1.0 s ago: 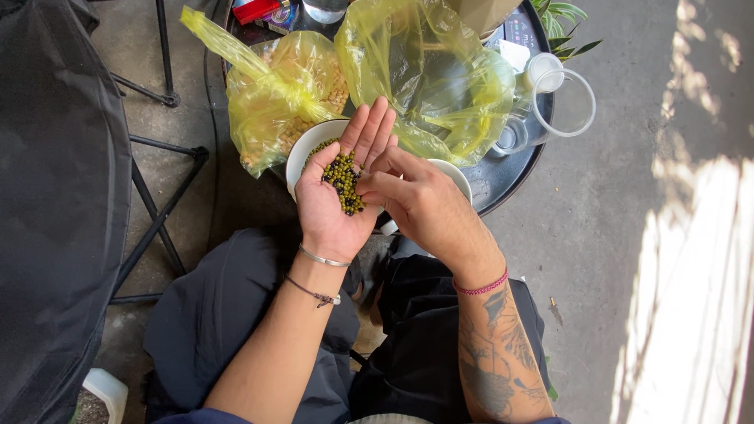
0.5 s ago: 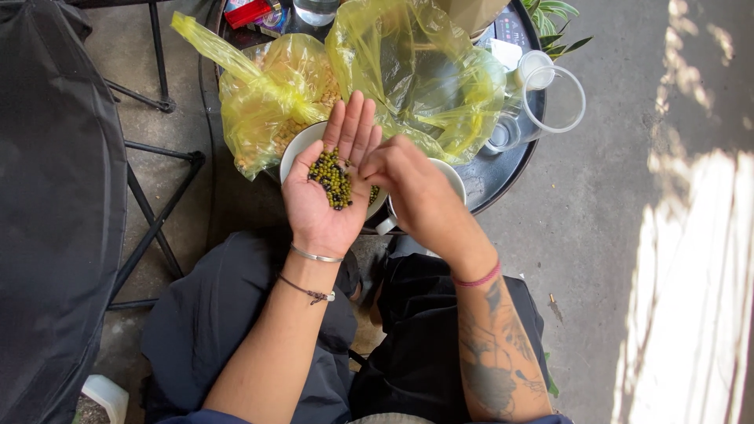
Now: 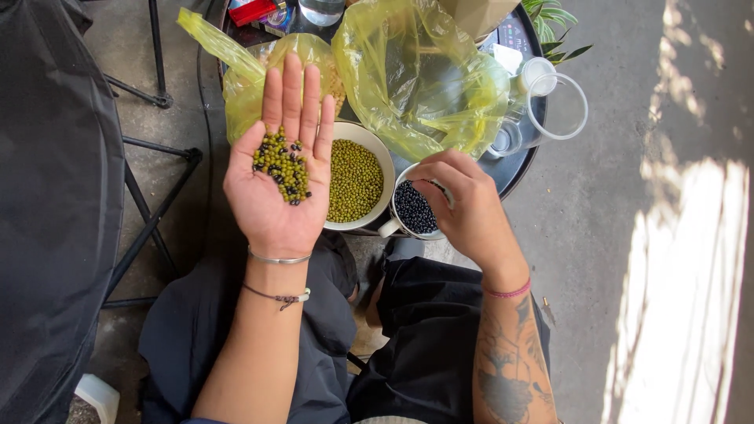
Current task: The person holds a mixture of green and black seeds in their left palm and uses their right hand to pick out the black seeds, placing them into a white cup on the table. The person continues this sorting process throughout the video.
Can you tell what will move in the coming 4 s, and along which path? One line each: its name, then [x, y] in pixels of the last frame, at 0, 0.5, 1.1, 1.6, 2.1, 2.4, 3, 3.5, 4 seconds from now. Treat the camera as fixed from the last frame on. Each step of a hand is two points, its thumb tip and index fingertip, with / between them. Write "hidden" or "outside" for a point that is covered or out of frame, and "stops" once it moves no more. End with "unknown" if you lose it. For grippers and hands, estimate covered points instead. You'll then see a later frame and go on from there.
handful of mixed green and black seeds: [283, 166] [311, 172] [333, 177] [323, 178] [311, 176] [294, 173] [303, 173] [322, 175] [320, 176]
left hand: [261, 127]/[274, 70] [295, 130]/[312, 79] [318, 140]/[336, 95] [304, 140]/[320, 94] [290, 142]/[299, 92] [273, 142]/[280, 96] [282, 142]/[288, 95] [302, 137]/[316, 89] [299, 139]/[313, 93]
right hand: [414, 180]/[408, 179] [376, 175]/[373, 175] [353, 180]/[369, 184] [357, 175]/[366, 176] [346, 182]/[353, 183] [334, 192]/[334, 186] [357, 192]/[358, 168] [375, 187]/[375, 179] [350, 176]/[359, 183]

